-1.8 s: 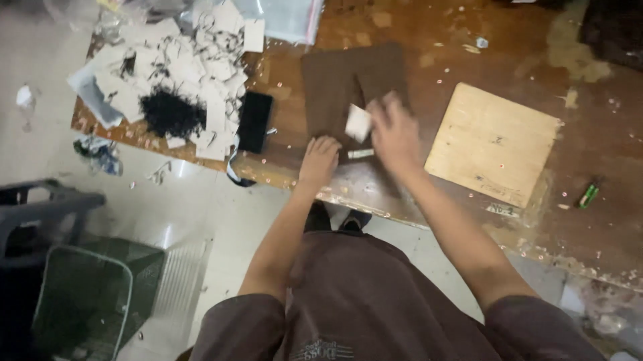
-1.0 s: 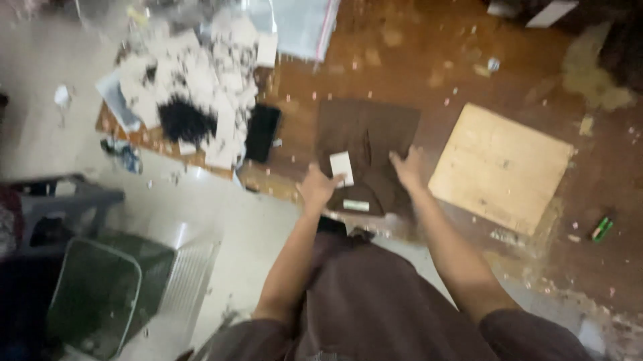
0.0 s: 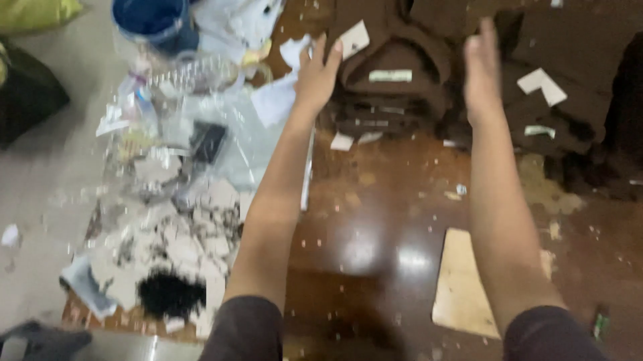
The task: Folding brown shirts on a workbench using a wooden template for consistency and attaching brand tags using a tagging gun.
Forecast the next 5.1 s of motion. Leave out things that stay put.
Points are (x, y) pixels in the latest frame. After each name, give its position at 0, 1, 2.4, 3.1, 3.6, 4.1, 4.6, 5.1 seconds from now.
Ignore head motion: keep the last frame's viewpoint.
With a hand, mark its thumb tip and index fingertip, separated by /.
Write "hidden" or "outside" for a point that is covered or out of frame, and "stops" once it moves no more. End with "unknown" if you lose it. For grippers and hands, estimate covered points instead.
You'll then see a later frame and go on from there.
brown shirt: hidden outside outside (384, 292) (418, 268) (419, 260) (422, 274) (419, 274)
wooden folding board: (477, 283) (477, 283) (477, 283) (477, 283) (477, 283) (549, 265) (605, 251) (331, 275)
left hand: (336, 47)/(324, 34) outside outside (266, 315)/(261, 308) (351, 239)/(351, 220) (450, 296)/(450, 273) (409, 307)/(413, 291) (260, 333)/(259, 316)
right hand: (475, 42)/(487, 21) outside outside (357, 252)/(362, 232) (470, 244)/(477, 238) (533, 282)/(543, 283) (602, 262)/(601, 266) (386, 291)/(387, 288)

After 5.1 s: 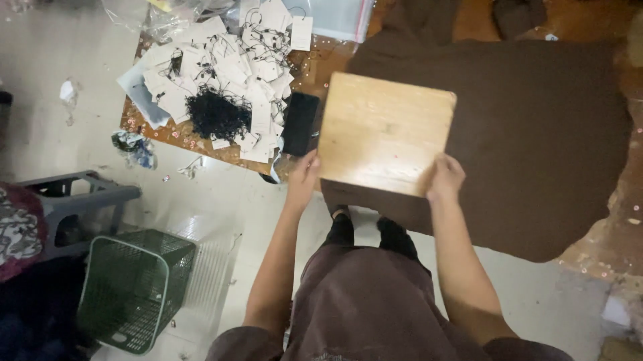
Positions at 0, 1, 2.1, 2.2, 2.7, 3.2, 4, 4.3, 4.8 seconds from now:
brown shirt: (482, 140) (479, 166) (493, 128) (502, 134) (514, 118) (489, 114) (474, 150) (465, 149) (488, 153)
wooden folding board: (387, 133) (333, 121) stops
left hand: (317, 158)/(315, 149) (340, 220)/(322, 199) (367, 154)/(376, 158) (375, 128)/(383, 130) (388, 146)/(384, 133) (410, 26)/(389, 6) (379, 120)/(377, 119) (380, 118)/(376, 115) (414, 134)/(408, 145)
right hand: (441, 157)/(441, 155) (530, 270)/(533, 261) (400, 174)/(388, 163) (469, 110)/(463, 111) (577, 182)/(550, 176) (585, 46)/(608, 12) (498, 9)/(497, 37) (516, 16)/(529, 20) (452, 111)/(459, 121)

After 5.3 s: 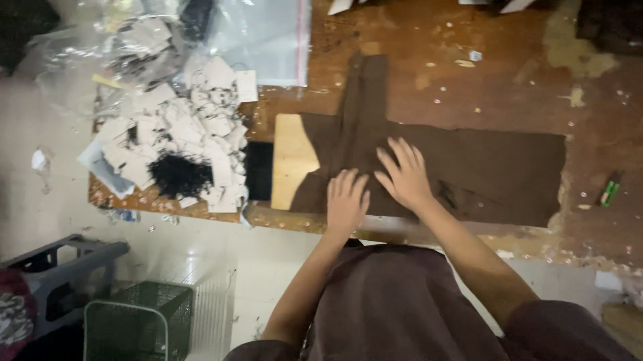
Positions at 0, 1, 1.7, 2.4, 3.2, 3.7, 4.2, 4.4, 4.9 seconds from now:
brown shirt: (432, 172) (442, 173) (451, 178) (414, 177) (340, 178) (327, 165) (345, 177) (352, 173) (356, 165)
wooden folding board: (291, 160) (291, 160) (291, 160) (291, 160) (291, 160) (293, 140) (414, 195) (423, 167) (452, 171)
left hand: (367, 194)/(367, 176) (489, 202)/(486, 190) (523, 215)/(507, 195) (479, 209)/(468, 204) (308, 195)/(308, 200) (295, 203)/(287, 210) (362, 235)/(361, 231) (358, 225)/(340, 224) (354, 216)/(340, 217)
right hand: (378, 173)/(380, 150) (514, 198)/(507, 180) (537, 191)/(533, 188) (542, 124)/(517, 127) (300, 152)/(294, 151) (346, 124)/(343, 105) (381, 167)/(371, 161) (421, 183)/(425, 176) (492, 190)/(492, 191)

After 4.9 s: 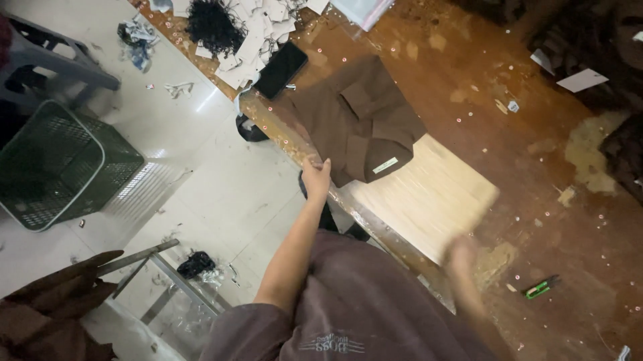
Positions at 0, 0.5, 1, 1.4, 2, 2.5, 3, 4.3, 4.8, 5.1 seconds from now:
brown shirt: (357, 120) (346, 78) (347, 69) (349, 63) (350, 68) (350, 73) (349, 68) (346, 67) (349, 67) (351, 65)
wooden folding board: (427, 196) (475, 165) stops
white brand tag: hidden hidden hidden outside (330, 145) (338, 164) (323, 137) (332, 143) stops
left hand: (325, 161)/(313, 157) (300, 78)/(296, 80) outside outside (323, 154)/(333, 145) (340, 133)/(339, 131) (339, 112)/(340, 113) (334, 123)/(349, 113) (336, 125)/(349, 115) (339, 123)/(342, 114)
right hand: (448, 227)/(447, 228) (354, 95)/(368, 86) (337, 73)/(357, 64) (351, 68)/(371, 55) (402, 145)/(398, 143) (343, 143)/(341, 143) (337, 147)/(345, 135) (344, 133)/(346, 131) (343, 135)/(344, 130) (351, 125)/(350, 132)

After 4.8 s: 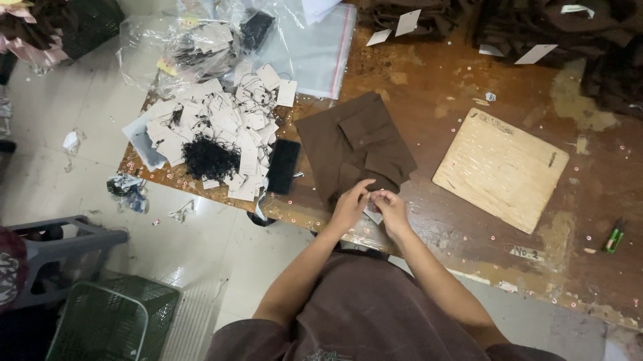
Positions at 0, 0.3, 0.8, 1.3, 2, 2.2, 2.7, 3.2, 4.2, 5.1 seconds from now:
brown shirt: (357, 146) (357, 144) (346, 147) (392, 21) outside outside hidden hidden hidden hidden
brown shirt: hidden hidden hidden hidden hidden hidden outside outside (376, 291) (472, 286)
white brand tag: (373, 213) (372, 209) (355, 166) (387, 54) outside outside hidden hidden hidden hidden
left hand: (368, 196)/(374, 182) (369, 192)/(366, 183) (326, 177)/(315, 186) (387, 43)/(363, 37) outside (347, 14)/(343, 0) outside outside (341, 326)/(339, 324) (476, 229)/(468, 236)
right hand: (374, 198)/(371, 193) (379, 189)/(379, 192) (366, 145)/(374, 117) (404, 10)/(439, 14) outside (478, 33)/(479, 35) (279, 343)/(268, 334) outside (443, 336)/(435, 324) (458, 302)/(459, 300)

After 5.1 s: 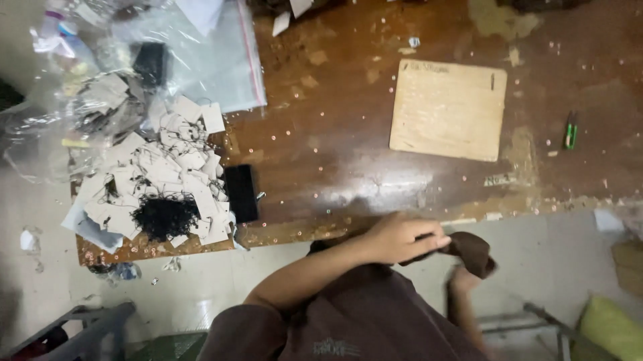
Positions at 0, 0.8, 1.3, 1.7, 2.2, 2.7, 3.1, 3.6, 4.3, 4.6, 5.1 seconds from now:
brown shirt: (464, 251) (380, 163) (402, 133) (392, 150) (402, 136) (393, 143) (393, 143) (397, 169) (411, 132) (402, 128) (404, 123)
wooden folding board: (448, 109) (448, 109) (494, 103) (531, 98) (578, 92) (314, 164) (284, 152) stops
left hand: (443, 238)/(439, 243) (295, 199)/(290, 187) (339, 97)/(330, 82) (414, 139)/(407, 118) (355, 165)/(352, 149) (251, 209)/(252, 202) (253, 234)/(243, 224) (304, 276)/(298, 272) (300, 235)/(284, 227) (342, 211)/(346, 214) (307, 176)/(303, 167)
right hand: (458, 264)/(458, 262) (341, 147)/(342, 128) (443, 89)/(453, 74) (490, 117)/(516, 123) (483, 134)/(493, 131) (368, 169)/(370, 163) (420, 210)/(430, 203) (462, 239)/(455, 229) (471, 184)/(489, 182) (354, 238)/(350, 209) (486, 128)/(500, 116)

